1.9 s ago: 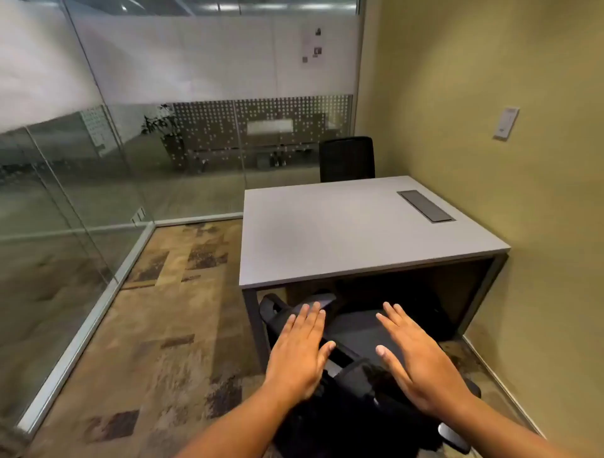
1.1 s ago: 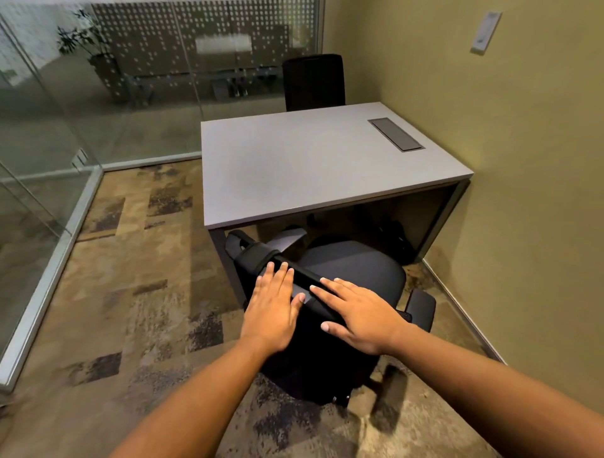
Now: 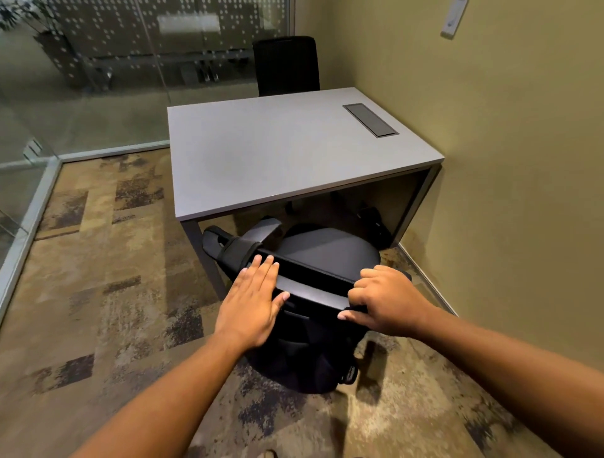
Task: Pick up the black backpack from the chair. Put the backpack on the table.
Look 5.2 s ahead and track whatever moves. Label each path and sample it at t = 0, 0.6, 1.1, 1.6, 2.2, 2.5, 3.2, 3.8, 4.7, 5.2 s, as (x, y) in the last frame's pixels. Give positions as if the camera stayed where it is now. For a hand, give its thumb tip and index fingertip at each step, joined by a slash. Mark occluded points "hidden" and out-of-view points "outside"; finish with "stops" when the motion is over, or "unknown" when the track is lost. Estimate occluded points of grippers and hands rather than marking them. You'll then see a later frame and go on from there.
black backpack: (302, 349) (312, 368) (299, 390) (262, 391) (241, 382) (231, 392) (226, 427) (274, 427) outside outside
black office chair with gray trim and armrests: (310, 272) (319, 280) (322, 284) (325, 280) stops
left hand: (289, 291)/(276, 258) (296, 295)/(282, 263) (313, 341)/(306, 300) (272, 302)/(268, 308) (229, 314)/(226, 311) (220, 313)/(222, 310) (225, 362)/(215, 362) (299, 426)/(299, 351) (357, 387)/(392, 342) (433, 386)/(458, 342)
right hand: (338, 312)/(362, 307) (353, 358)/(378, 347) (338, 369)/(361, 357) (344, 354)/(374, 349) (341, 340)/(374, 331) (333, 343)/(364, 331) (314, 363)/(341, 349) (348, 315)/(393, 321) (499, 423)/(500, 304) unknown

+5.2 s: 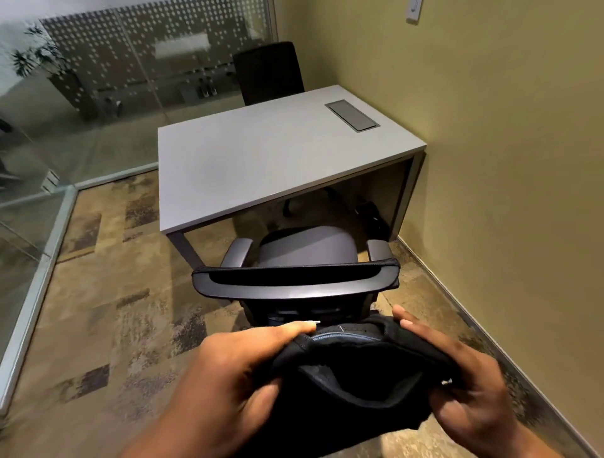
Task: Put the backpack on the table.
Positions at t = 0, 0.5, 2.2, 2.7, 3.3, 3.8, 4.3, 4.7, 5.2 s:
black backpack: (344, 397) hidden hidden hidden (512, 49) (443, 27) (412, 43) (411, 55) (412, 45)

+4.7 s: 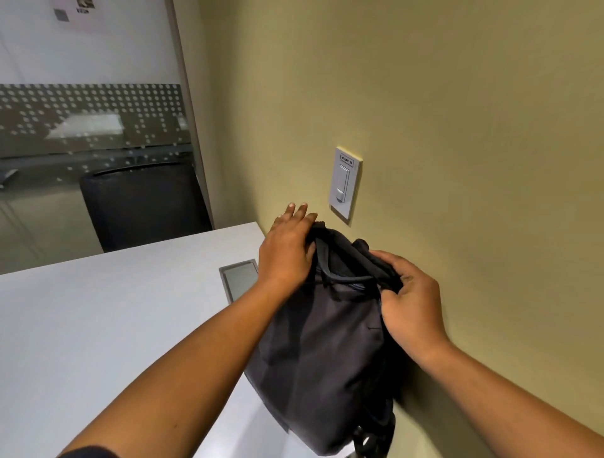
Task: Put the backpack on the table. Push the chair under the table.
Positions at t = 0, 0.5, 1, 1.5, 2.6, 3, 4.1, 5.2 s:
black backpack: (326, 345) (325, 337) (335, 328) (340, 318) (344, 310) (339, 311) (323, 331) (323, 331)
left hand: (313, 238)/(314, 209) (288, 284)/(258, 263) (289, 362)/(261, 352) (289, 348)/(262, 338) (291, 333)/(265, 322) (285, 341)/(256, 324) outside unknown
right hand: (385, 293)/(367, 252) (319, 365)/(310, 358) (338, 383)/(327, 350) (333, 358)/(328, 341) (329, 363)/(328, 331) (325, 366)/(323, 330) outside unknown

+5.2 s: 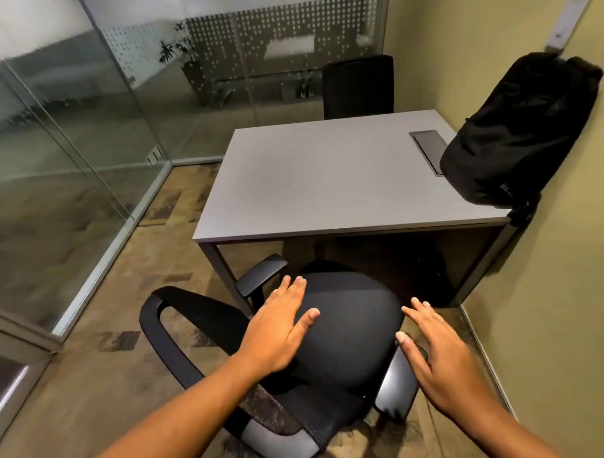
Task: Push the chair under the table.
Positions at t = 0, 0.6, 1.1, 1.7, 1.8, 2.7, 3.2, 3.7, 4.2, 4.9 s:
black office chair with gray trim and armrests: (311, 359) (311, 359) (316, 342) (322, 343) (322, 344) (331, 351) (335, 350) (332, 351) (333, 349) (331, 345)
left hand: (317, 310)/(303, 276) (180, 367)/(177, 317) (159, 334)/(169, 295) (161, 333)/(177, 295) (164, 336)/(178, 296) (206, 408)/(199, 343) (254, 426)/(227, 363) (271, 433)/(237, 370) (273, 429)/(239, 366) (277, 419)/(242, 360)
right hand: (397, 337)/(400, 307) (282, 423)/(287, 370) (205, 418)/(254, 382) (232, 407)/(267, 385) (234, 407)/(268, 386) (331, 424)/(337, 387) (379, 416)/(374, 380) (406, 404)/(402, 369) (408, 405)/(400, 373) (406, 396)/(396, 367)

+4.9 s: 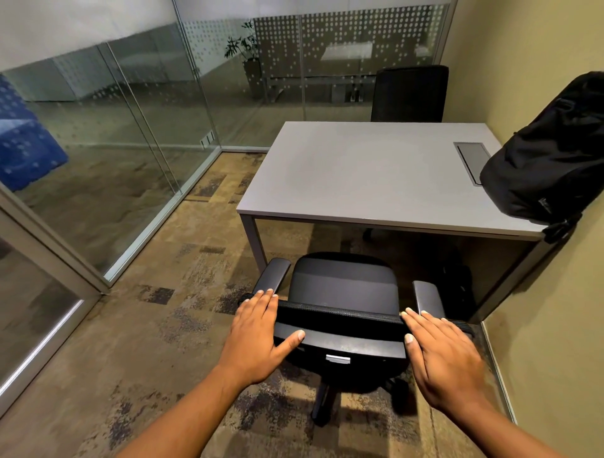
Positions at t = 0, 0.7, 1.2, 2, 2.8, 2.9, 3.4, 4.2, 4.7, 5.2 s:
black office chair with gray trim and armrests: (344, 326) (343, 286) (338, 261) (349, 250) (361, 226) (360, 222) (355, 209) (359, 202) stops
left hand: (301, 329)/(276, 289) (309, 283)/(289, 257) (318, 257)/(297, 235) (327, 241)/(305, 223) (334, 209)/(312, 199) (334, 206)/(312, 196) (333, 192)/(314, 182) (333, 180)/(314, 176) (332, 177)/(313, 170) (322, 177)/(311, 168)
right hand: (409, 336)/(404, 319) (406, 292)/(403, 280) (414, 263)/(419, 260) (415, 248)/(416, 242) (410, 215)/(409, 212) (409, 211)/(408, 208) (404, 196)/(405, 195) (402, 187)/(403, 188) (401, 186)/(404, 186) (401, 183)/(403, 176)

